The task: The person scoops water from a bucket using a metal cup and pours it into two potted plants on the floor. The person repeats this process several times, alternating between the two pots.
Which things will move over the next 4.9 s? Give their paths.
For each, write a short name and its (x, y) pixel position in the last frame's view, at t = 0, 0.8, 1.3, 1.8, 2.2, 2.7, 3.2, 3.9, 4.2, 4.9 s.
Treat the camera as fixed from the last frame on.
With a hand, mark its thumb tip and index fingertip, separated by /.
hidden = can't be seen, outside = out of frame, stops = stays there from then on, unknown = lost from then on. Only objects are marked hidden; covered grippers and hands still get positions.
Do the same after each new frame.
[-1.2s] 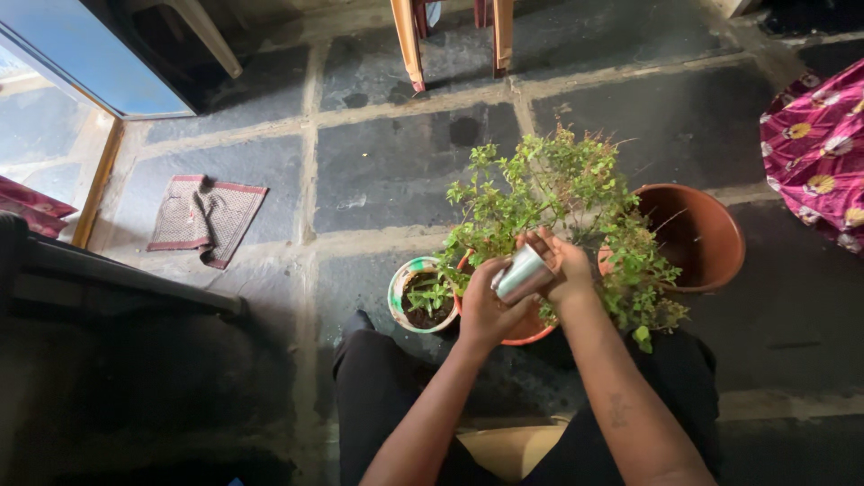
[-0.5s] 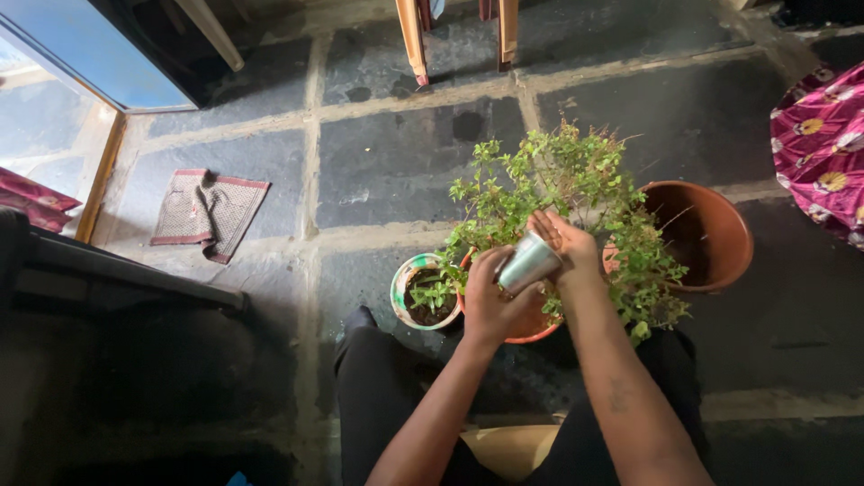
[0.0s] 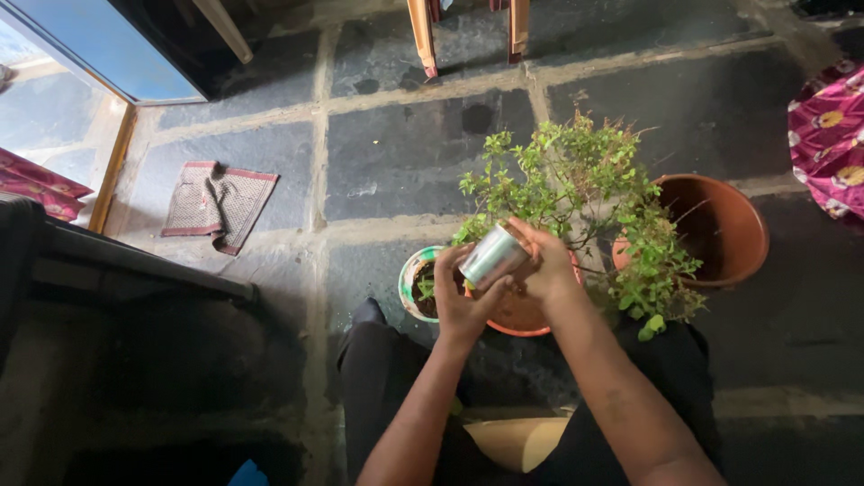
metal cup: (494, 258) (531, 246) (524, 243) (556, 250) (571, 259) (579, 279) (547, 263) (523, 264) (537, 270) (686, 221)
left hand: (507, 281)/(464, 248) (540, 273)/(500, 239) (533, 271)/(495, 234) (565, 278)/(527, 236) (572, 288)/(545, 235) (578, 304)/(555, 246) (551, 283)/(523, 233) (516, 272)/(499, 259) (525, 278)/(515, 260) (498, 297)/(499, 295)
right hand: (520, 222)/(504, 227) (553, 204)/(535, 201) (543, 205)/(520, 197) (576, 206)/(556, 199) (598, 239)/(576, 221) (614, 251)/(580, 250) (600, 272)/(581, 265) (544, 288)/(563, 230) (547, 294)/(552, 258) (672, 244)/(690, 236)

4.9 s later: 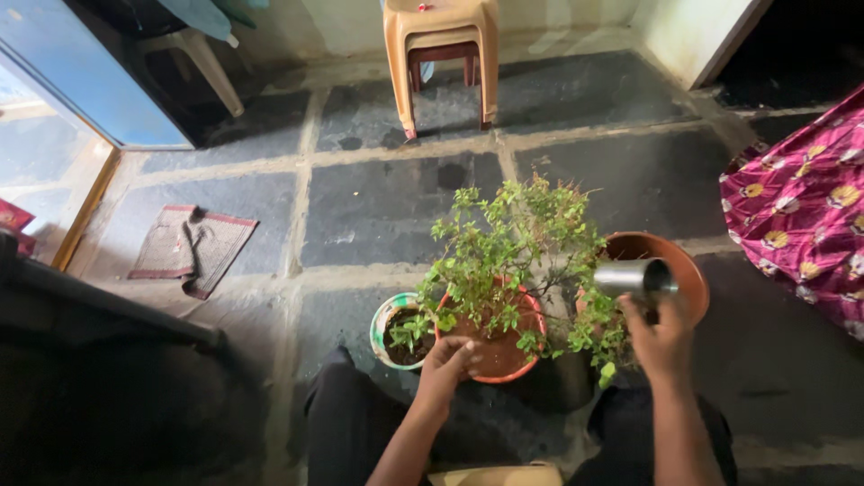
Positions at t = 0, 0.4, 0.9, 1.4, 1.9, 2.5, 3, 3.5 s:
metal cup: (635, 278) (719, 300) (692, 278) (669, 288) (628, 292) (627, 298) (625, 299) (645, 290)
left hand: (468, 348)/(469, 345) (483, 341)/(485, 342) (497, 337)/(503, 338) (502, 345)/(505, 343) (499, 357)/(499, 349) (504, 357)/(501, 342) (505, 352)/(506, 343) (509, 352)/(510, 342)
right hand: (624, 299)/(639, 292) (709, 310)/(711, 311) (680, 290)/(693, 291) (664, 296)/(671, 298) (625, 299)/(631, 301) (616, 306)/(622, 305) (627, 316)/(628, 316) (642, 292)/(651, 292)

